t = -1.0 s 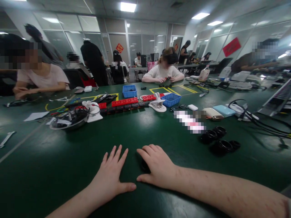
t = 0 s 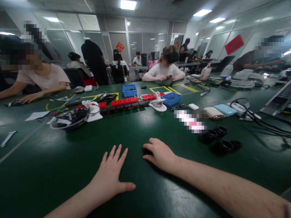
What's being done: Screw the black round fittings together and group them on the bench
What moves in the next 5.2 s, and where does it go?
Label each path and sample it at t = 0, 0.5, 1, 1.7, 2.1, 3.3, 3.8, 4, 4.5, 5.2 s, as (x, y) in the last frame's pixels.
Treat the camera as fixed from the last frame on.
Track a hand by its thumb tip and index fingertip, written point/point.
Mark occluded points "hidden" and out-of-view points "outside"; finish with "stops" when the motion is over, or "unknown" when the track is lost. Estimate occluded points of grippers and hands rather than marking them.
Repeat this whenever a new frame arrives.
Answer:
black hexagonal ring nut: (147, 151) (162, 136) (183, 148) (229, 195) (265, 186) (260, 141) (238, 142) (239, 141) (239, 144) (239, 144)
right hand: (144, 158)/(144, 149) (158, 140)/(159, 136) (178, 152)/(178, 147) (222, 199)/(217, 188) (255, 187)/(251, 181) (253, 140)/(260, 134) (238, 142)/(240, 140) (236, 143)/(238, 137) (238, 141)/(244, 132) (205, 138)/(208, 135)

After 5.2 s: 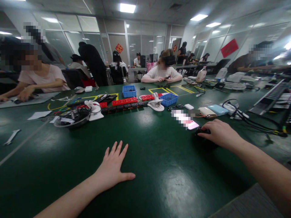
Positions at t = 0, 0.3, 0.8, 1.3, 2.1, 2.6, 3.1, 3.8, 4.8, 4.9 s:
black round fitting: (202, 132) (200, 131) (190, 136) (151, 149) (123, 131) (119, 123) (119, 123) (120, 125) stops
right hand: (198, 134)/(200, 132) (199, 133)/(201, 132) (190, 139)/(192, 140) (151, 156)/(153, 152) (121, 135)/(123, 131) (116, 125)/(119, 121) (116, 124)/(118, 120) (114, 127)/(120, 115) (211, 125)/(215, 126) (211, 127)/(214, 128)

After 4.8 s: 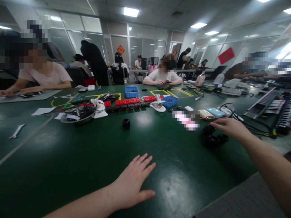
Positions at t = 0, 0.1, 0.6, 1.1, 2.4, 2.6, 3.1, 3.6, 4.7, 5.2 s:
black round fitting: (209, 130) (208, 130) (201, 131) (170, 133) (136, 121) (137, 121) (137, 122) (137, 122) (136, 120) (136, 119)
right hand: (211, 126)/(214, 126) (210, 128)/(213, 128) (202, 131)/(203, 133) (170, 136)/(171, 137) (133, 123)/(134, 117) (134, 123)/(135, 118) (134, 123)/(135, 117) (135, 124)/(136, 117) (134, 122)/(137, 112) (162, 132)/(161, 118)

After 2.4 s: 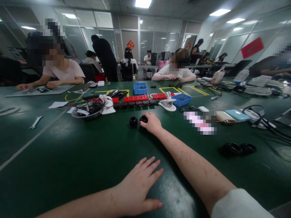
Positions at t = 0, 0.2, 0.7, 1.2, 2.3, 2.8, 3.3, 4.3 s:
black round fitting: (231, 150) (231, 150) (231, 150) (231, 150) (231, 150) (231, 150) (230, 151) (158, 160)
left hand: (162, 210)/(166, 171) (162, 209)/(166, 171) (162, 210)/(166, 171) (159, 199)/(163, 167) (142, 133)/(142, 128) (145, 181)/(151, 164) (146, 188)/(153, 171) (148, 195)/(157, 188)
right hand: (141, 122)/(142, 116) (142, 122)/(143, 117) (142, 122)/(143, 116) (142, 123)/(144, 116) (141, 121)/(145, 110) (174, 136)/(173, 120) (231, 152)/(234, 147) (160, 168)/(158, 165)

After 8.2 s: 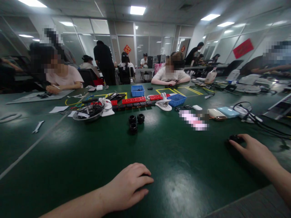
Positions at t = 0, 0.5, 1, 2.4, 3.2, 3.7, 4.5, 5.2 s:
black hexagonal ring nut: (223, 144) (218, 147) (159, 150) (141, 126) (142, 126) stops
small black threaded fitting: (222, 147) (217, 149) (158, 152) (141, 128) (142, 128) stops
left hand: (145, 192)/(155, 183) (145, 189)/(157, 183) (145, 191)/(155, 183) (146, 197)/(153, 182) (148, 188)/(152, 182) (148, 188)/(153, 182) (124, 116)/(123, 110) (136, 116)/(136, 114)

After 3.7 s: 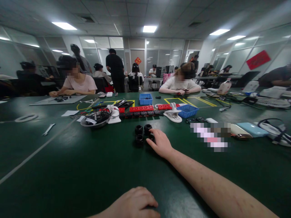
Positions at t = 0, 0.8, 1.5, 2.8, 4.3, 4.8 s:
black round fitting: (139, 130) (139, 130) (140, 130) (129, 130) outside outside
left hand: outside (131, 128)/(131, 121) (143, 126)/(143, 124) (132, 129)/(131, 128) outside/(144, 214) outside/(173, 205)
right hand: (147, 139)/(148, 131) (152, 134)/(150, 130) (155, 130)/(152, 130) (152, 130)/(152, 129) (168, 155)/(165, 151) (165, 162)/(163, 162)

